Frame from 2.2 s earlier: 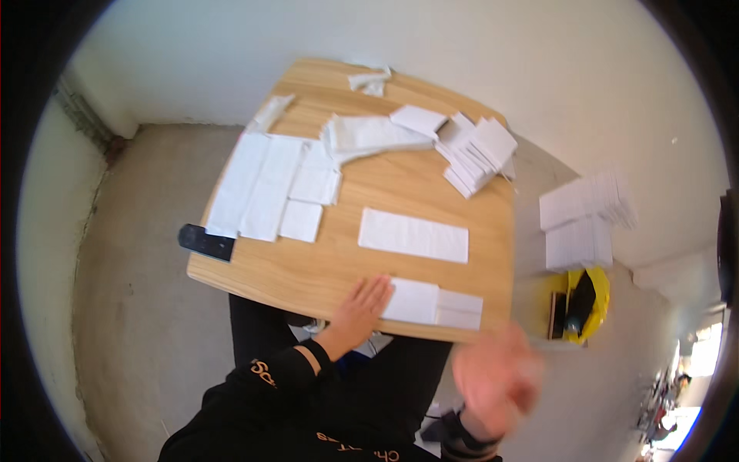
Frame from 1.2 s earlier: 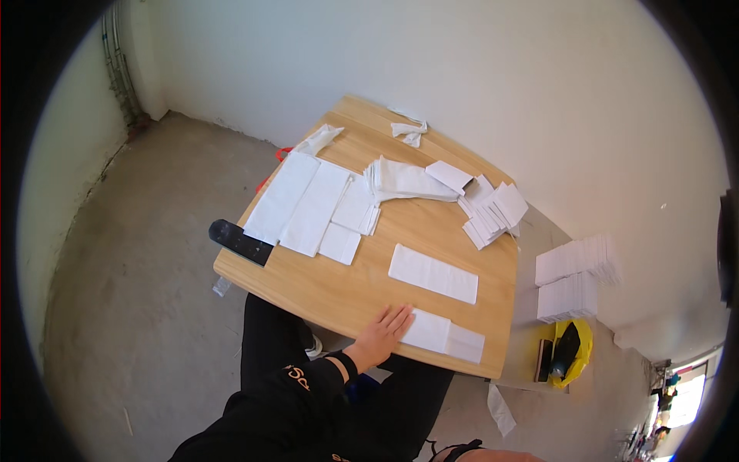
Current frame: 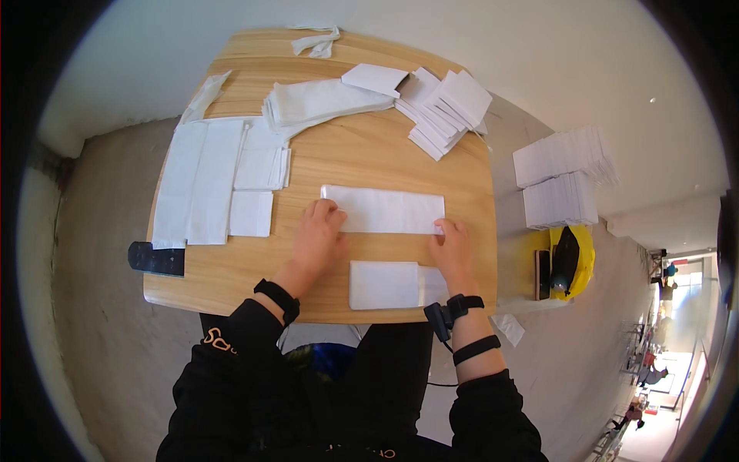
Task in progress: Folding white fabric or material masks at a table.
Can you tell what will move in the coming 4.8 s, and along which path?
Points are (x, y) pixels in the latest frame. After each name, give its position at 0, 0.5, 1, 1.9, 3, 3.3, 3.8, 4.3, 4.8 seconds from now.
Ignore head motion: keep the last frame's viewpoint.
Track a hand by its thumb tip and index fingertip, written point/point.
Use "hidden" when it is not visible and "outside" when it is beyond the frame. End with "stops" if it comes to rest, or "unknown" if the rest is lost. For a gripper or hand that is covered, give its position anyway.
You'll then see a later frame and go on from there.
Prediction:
white fabric strip: (383, 210) (385, 213) (386, 214) (343, 242) (341, 253) (345, 265) (302, 276) (304, 277) (297, 278)
left hand: (341, 234)/(343, 217) (337, 221)/(336, 218) (363, 230)/(360, 213) (365, 288)/(364, 277) (336, 286)/(336, 284) (284, 274)/(288, 275) (162, 287)/(154, 281) unknown
right hand: (436, 238)/(437, 226) (440, 230)/(441, 227) (438, 221)/(439, 218) (370, 279)/(374, 272) (384, 294)/(384, 290) (407, 294)/(407, 289) (417, 299)/(418, 296) (427, 297)/(428, 292) (415, 285)/(430, 273)

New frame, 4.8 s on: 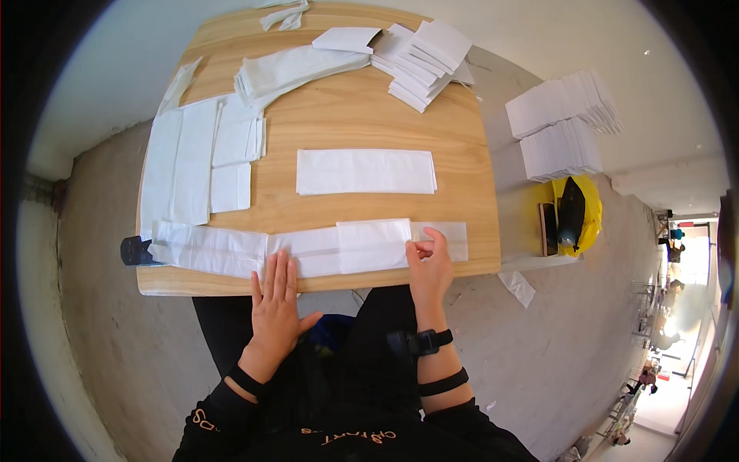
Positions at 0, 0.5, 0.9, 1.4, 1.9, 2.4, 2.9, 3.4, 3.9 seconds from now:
white fabric strip: (445, 236) (445, 236) (445, 236) (445, 236) (437, 243) (425, 233) (382, 239) stops
right hand: (411, 245)/(426, 231) (410, 246)/(422, 231) (399, 253)/(405, 237) (400, 254)/(408, 238) (451, 255)/(474, 249) (422, 248)/(431, 243) (369, 266)/(375, 250) (408, 249)/(408, 229) (409, 249)/(410, 229)

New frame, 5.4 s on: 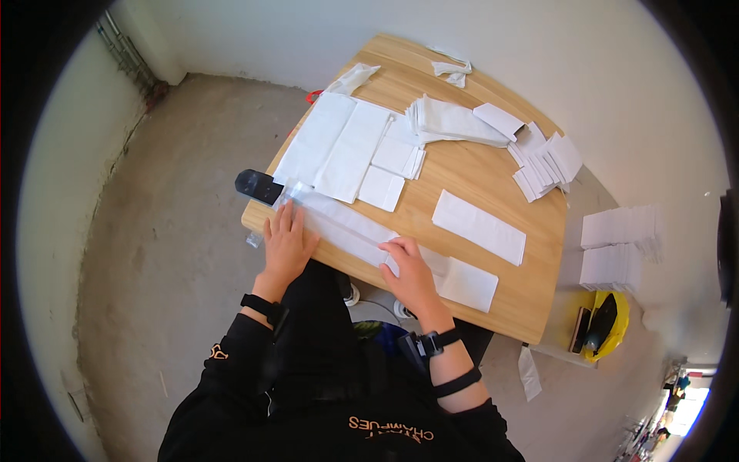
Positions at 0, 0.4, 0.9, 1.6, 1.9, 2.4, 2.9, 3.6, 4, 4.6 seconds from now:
white fabric strip: (369, 239) (357, 236) (356, 234) (493, 282) (505, 292) (495, 290) (499, 290) (517, 290) (499, 286) (539, 297)
left hand: (313, 235)/(296, 208) (282, 211)/(269, 200) (293, 202)/(285, 194) (409, 280)/(408, 229) (402, 275)/(408, 253) (412, 283)/(420, 275) (413, 284)/(421, 275) (415, 279)/(417, 274) (393, 270)/(386, 267) (462, 293)/(460, 284)
right hand: (384, 266)/(384, 248) (382, 265)/(383, 248) (375, 263)/(379, 244) (489, 284)/(482, 281) (529, 300)/(524, 298) (516, 305)/(518, 301) (524, 306)/(532, 300) (449, 286)/(454, 270) (442, 287)/(453, 266) (475, 281)/(479, 271)

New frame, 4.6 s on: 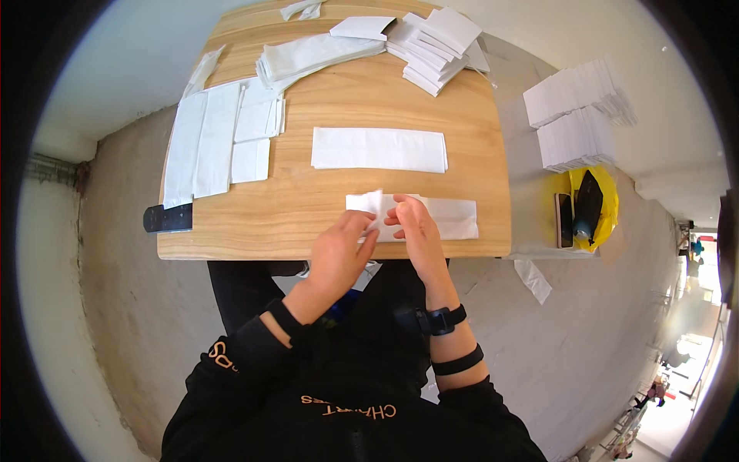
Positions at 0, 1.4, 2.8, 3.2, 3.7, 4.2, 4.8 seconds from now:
white fabric strip: (421, 218) (413, 218) (450, 217) stops
white fabric strip: (380, 149) (380, 149) (375, 146) (354, 175) (308, 200) (308, 203) (307, 207)
left hand: (374, 232)/(367, 223) (371, 265)/(366, 206) (325, 154)/(323, 150) (288, 199)/(286, 195) (341, 216)/(336, 203) (339, 216)/(338, 209) (342, 224)/(339, 220)
right hand: (389, 211)/(396, 197) (421, 233)/(421, 213) (426, 165)/(431, 155) (410, 171)/(409, 162) (360, 207)/(354, 193) (347, 218)/(350, 211) (352, 227)/(355, 222)

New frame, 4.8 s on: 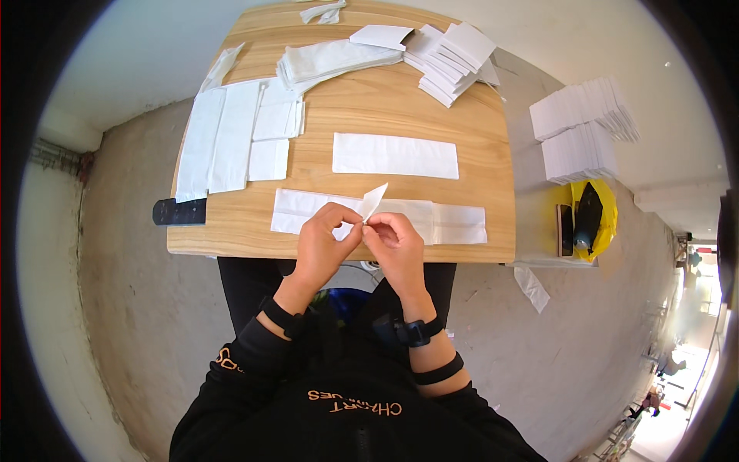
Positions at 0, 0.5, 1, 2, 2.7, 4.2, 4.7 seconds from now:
white fabric strip: (324, 208) (327, 210) (331, 209) (361, 218) (362, 219) (316, 220) (318, 221)
left hand: (359, 226)/(356, 222) (362, 232)/(359, 227) (349, 224)/(347, 221) (296, 218)/(298, 218) (299, 222)/(301, 223) (374, 267)/(377, 211) (373, 265)/(378, 211)
right hand: (369, 229)/(371, 224) (372, 232)/(375, 230) (381, 233)/(385, 228) (427, 229)/(430, 229) (421, 229)/(432, 216) (474, 243)/(494, 238) (475, 226)/(477, 224)

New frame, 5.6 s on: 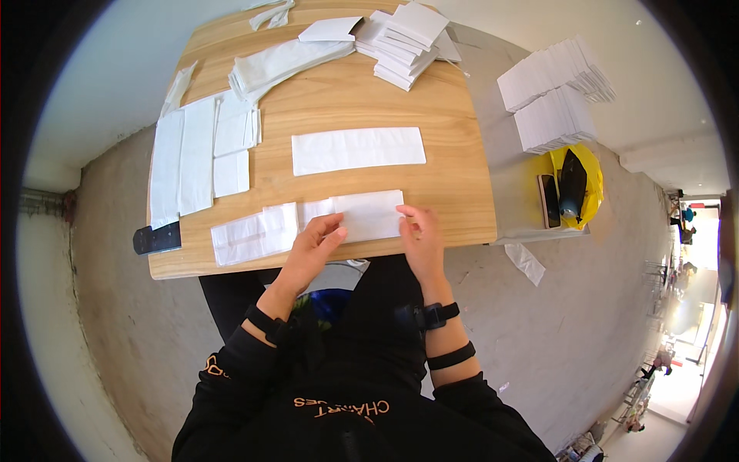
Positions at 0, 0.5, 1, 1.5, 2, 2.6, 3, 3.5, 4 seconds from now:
white fabric strip: (369, 215) (368, 215) (368, 215) (378, 215) (375, 215) (365, 209) (363, 207) (352, 215) (352, 215)
white fabric strip: (291, 225) (290, 226) (292, 226) (296, 225) (298, 226) (297, 226) (298, 227) (298, 224) (307, 222)
left hand: (342, 231)/(343, 219) (336, 230)/(337, 219) (340, 232)/(338, 217) (376, 262)/(365, 203) (372, 264)/(358, 206) (373, 261)/(356, 205) (363, 265)/(350, 214) (225, 248)/(213, 249) (307, 234)/(273, 199)
right hand: (396, 224)/(394, 209) (402, 219)/(401, 201) (401, 220)/(398, 204) (400, 219)/(398, 205) (387, 217)/(388, 197) (356, 203)/(377, 178) (355, 204)/(376, 179) (358, 203)/(379, 177) (294, 243)/(311, 205)

